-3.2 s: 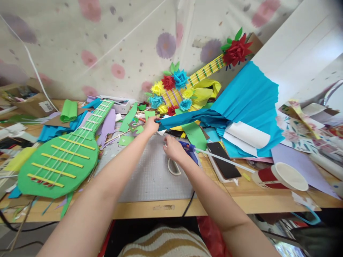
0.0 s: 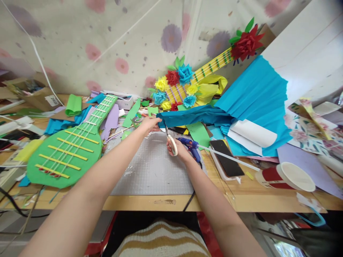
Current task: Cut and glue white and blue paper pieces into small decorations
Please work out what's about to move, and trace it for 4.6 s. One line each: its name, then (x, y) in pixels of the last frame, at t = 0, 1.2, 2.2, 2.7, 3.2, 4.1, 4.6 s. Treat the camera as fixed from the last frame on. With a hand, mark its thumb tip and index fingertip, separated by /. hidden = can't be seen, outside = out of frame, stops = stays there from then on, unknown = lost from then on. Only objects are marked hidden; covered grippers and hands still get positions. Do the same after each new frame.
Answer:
white-handled scissors: (170, 139) (167, 134) (167, 130) (167, 129) (167, 128) (163, 116) (168, 103)
left hand: (164, 122)/(160, 121) (161, 121)/(159, 121) (161, 118)/(157, 119) (162, 117)/(159, 117) (160, 115)/(157, 116) (160, 110)/(157, 111) (150, 116)/(146, 117)
right hand: (166, 139)/(168, 144) (164, 136)/(166, 140) (164, 130)/(164, 136) (162, 130)/(165, 136) (164, 128)/(164, 135) (159, 115)/(161, 123) (170, 96)/(167, 106)

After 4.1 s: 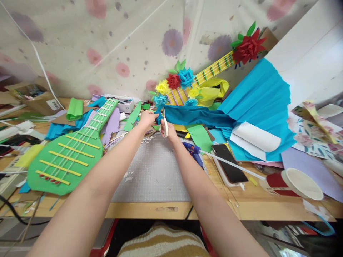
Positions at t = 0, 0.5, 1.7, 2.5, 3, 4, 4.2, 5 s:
white-handled scissors: (165, 123) (169, 109) (164, 159) (169, 162) stops
long blue paper strip: hidden (148, 126) (145, 152) (151, 156) (153, 158) (156, 161) (156, 161) (152, 158)
small white paper piece: hidden hidden hidden hidden hidden hidden (132, 135) (124, 135)
left hand: (161, 114)/(158, 115) (151, 121)/(147, 121) (144, 148)/(139, 142) (142, 148)/(135, 141) (135, 147)/(132, 141) (135, 140)/(136, 141) (133, 139)/(133, 133) (130, 133)/(127, 133)
right hand: (160, 120)/(162, 127) (171, 100)/(168, 110) (169, 155)/(171, 148) (157, 162)/(156, 153) (161, 163)/(156, 152) (162, 148)/(161, 146) (162, 146)/(160, 145) (150, 167)/(152, 154)

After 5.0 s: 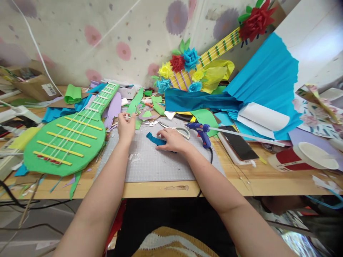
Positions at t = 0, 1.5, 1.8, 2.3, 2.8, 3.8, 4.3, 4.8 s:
long blue paper strip: (157, 141) (143, 131) (146, 136) (144, 136) (147, 136) (159, 144) stops
small white paper piece: (127, 116) (115, 117) (118, 119) (115, 113) (122, 121) (154, 131) stops
left hand: (134, 114)/(130, 115) (121, 118)/(119, 119) (123, 121)/(120, 120) (116, 115)/(118, 113) (127, 123)/(120, 121) (155, 130)/(158, 124) (156, 134)/(155, 136) (157, 133)/(154, 137)
right hand: (156, 149)/(157, 136) (168, 138)/(165, 137) (159, 139)/(165, 140) (154, 141)/(156, 136) (154, 145)/(157, 140) (160, 130)/(161, 131) (159, 131)/(160, 132) (159, 134)/(159, 130)

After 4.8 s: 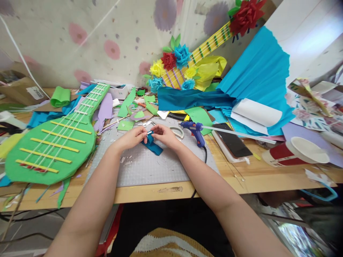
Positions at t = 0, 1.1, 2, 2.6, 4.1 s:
white-handled scissors: (175, 131) (175, 131) (175, 131) (165, 132) (146, 136)
small white paper piece: (149, 133) (149, 131) (145, 127) (125, 120) (115, 116)
left hand: (149, 134)/(147, 139) (150, 135)/(148, 130) (151, 131)/(147, 134) (133, 121)/(131, 123) (124, 121)/(119, 112)
right hand: (152, 136)/(151, 131) (151, 134)/(152, 131) (152, 133)/(153, 126) (169, 136)/(170, 133) (150, 142)/(153, 129)

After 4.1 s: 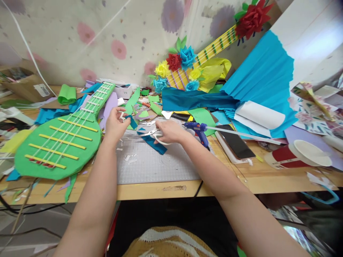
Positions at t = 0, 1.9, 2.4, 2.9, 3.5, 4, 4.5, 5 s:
white-handled scissors: (153, 135) (179, 137) stops
blue hot glue gun: (199, 129) (198, 129) (185, 119) (183, 129) (179, 131) stops
small blue paper piece: (132, 122) (160, 135) stops
small white paper piece: (122, 114) hidden (156, 128) stops
right hand: (154, 141)/(157, 129) (194, 136)/(203, 138) (180, 123)/(179, 125) (177, 133)/(176, 131) stops

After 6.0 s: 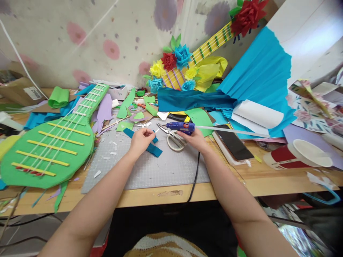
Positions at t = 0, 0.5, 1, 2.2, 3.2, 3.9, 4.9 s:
blue hot glue gun: (183, 128) (191, 126) stops
small white paper piece: (156, 131) (146, 123) (148, 124) (153, 131) stops
left hand: (155, 134)/(153, 135) (145, 126)/(144, 126) (145, 127)/(145, 128) (150, 134)/(149, 135) stops
right hand: (177, 132)/(178, 130) (187, 133)/(191, 131) (162, 135)/(165, 132) (159, 133)/(155, 123) (158, 136)/(151, 127) stops

